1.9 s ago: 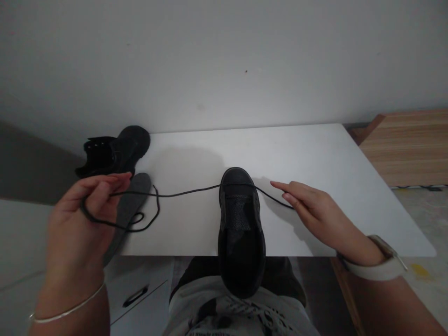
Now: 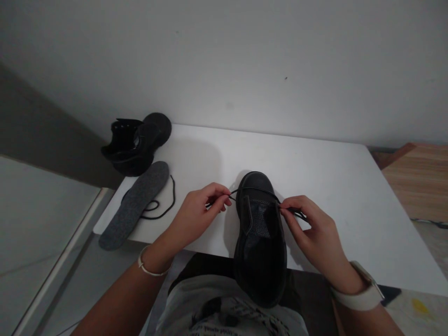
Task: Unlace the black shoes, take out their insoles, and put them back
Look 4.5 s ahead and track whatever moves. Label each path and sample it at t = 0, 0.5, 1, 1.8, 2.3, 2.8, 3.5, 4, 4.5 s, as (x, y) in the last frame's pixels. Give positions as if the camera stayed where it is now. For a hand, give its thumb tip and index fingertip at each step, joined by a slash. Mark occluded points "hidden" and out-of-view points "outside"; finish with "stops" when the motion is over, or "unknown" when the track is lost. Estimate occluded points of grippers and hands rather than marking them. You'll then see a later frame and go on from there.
black leather shoe: (260, 237) (260, 237) (260, 237) (262, 241) (264, 245) (273, 255) (283, 263) stops
black shoelace: (257, 189) (257, 190) (258, 189) (266, 193) (272, 196) (290, 205) (281, 222) (269, 211) (268, 215)
left hand: (228, 197)/(230, 197) (234, 194)/(235, 194) (239, 201)/(242, 201) (258, 210)/(255, 207) (256, 202)/(259, 206) (281, 202)/(280, 206) (244, 181)/(240, 177) (241, 190)/(238, 187) (245, 174)/(242, 173)
right hand: (284, 210)/(282, 210) (284, 210)/(282, 210) (286, 210)/(283, 209) (278, 222)/(272, 201) (279, 210)/(269, 210) (293, 207)/(290, 207) (328, 221)/(337, 218) unknown

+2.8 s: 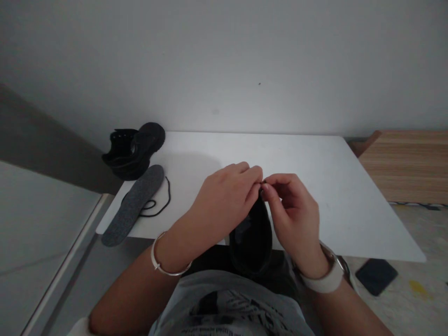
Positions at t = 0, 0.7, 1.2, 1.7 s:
black shoelace: (262, 186) (246, 192) (248, 195) (249, 199)
left hand: (255, 184)/(255, 188) (228, 173)/(226, 171) (230, 185)/(228, 182) (233, 170)/(230, 170)
right hand: (264, 186)/(261, 187) (279, 188)/(282, 182) (309, 223)/(320, 223) (274, 228)/(272, 227)

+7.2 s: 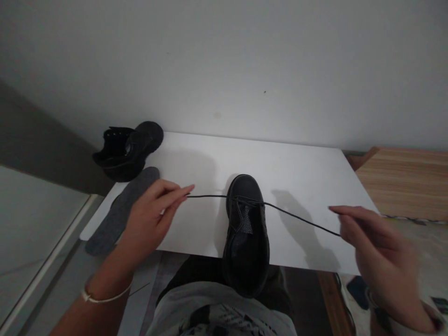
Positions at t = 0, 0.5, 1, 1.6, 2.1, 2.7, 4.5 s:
left hand: (185, 197)/(195, 188) (228, 206)/(230, 209) (228, 206)/(230, 208) (228, 207)/(233, 208) (232, 207)/(236, 206) (237, 216)/(242, 211) (211, 199)/(212, 192)
right hand: (343, 220)/(334, 211) (274, 216)/(270, 217) (272, 216)/(267, 216) (271, 212)/(264, 213) (263, 225)/(262, 211) (262, 227)/(252, 213) (350, 203)/(337, 195)

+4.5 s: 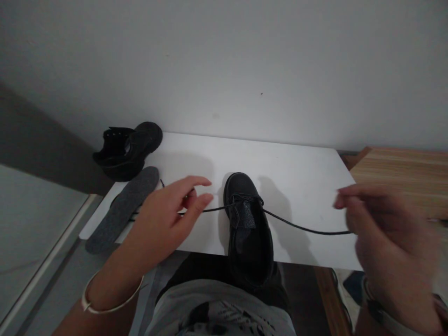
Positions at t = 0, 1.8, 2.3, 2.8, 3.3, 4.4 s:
left hand: (210, 196)/(210, 189) (260, 254)/(255, 263) (244, 251)/(247, 262) (272, 279)/(267, 289) (230, 220)/(249, 222) (178, 181)/(177, 174)
right hand: (341, 198)/(329, 191) (274, 265)/(287, 290) (285, 246)/(280, 265) (308, 244)/(276, 250) (284, 210)/(280, 210) (337, 202)/(329, 204)

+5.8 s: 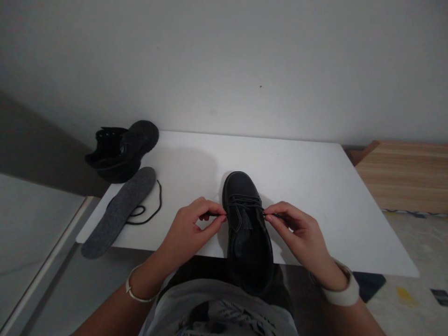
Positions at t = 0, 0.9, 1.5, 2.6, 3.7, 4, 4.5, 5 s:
left hand: (221, 217)/(225, 217) (251, 232)/(243, 212) (236, 220)/(243, 218) (232, 217)/(244, 221) (230, 222)/(230, 235) (239, 234)/(235, 250) (236, 243)/(228, 256) (226, 242)/(224, 256)
right hand: (267, 216)/(264, 215) (261, 229)/(253, 212) (261, 217)/(249, 217) (270, 228)/(270, 232) (264, 232)/(263, 244) (260, 251)/(266, 272) (266, 256)/(275, 276) (278, 240)/(281, 255)

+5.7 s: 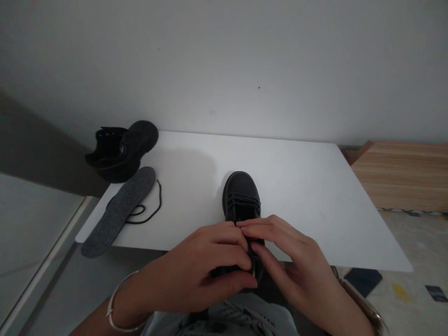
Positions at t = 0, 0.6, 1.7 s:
left hand: (256, 281)/(254, 291) (210, 198)/(212, 172) (220, 217)/(224, 220)
right hand: (256, 246)/(240, 237) (303, 201)/(294, 210) (273, 215)/(272, 216)

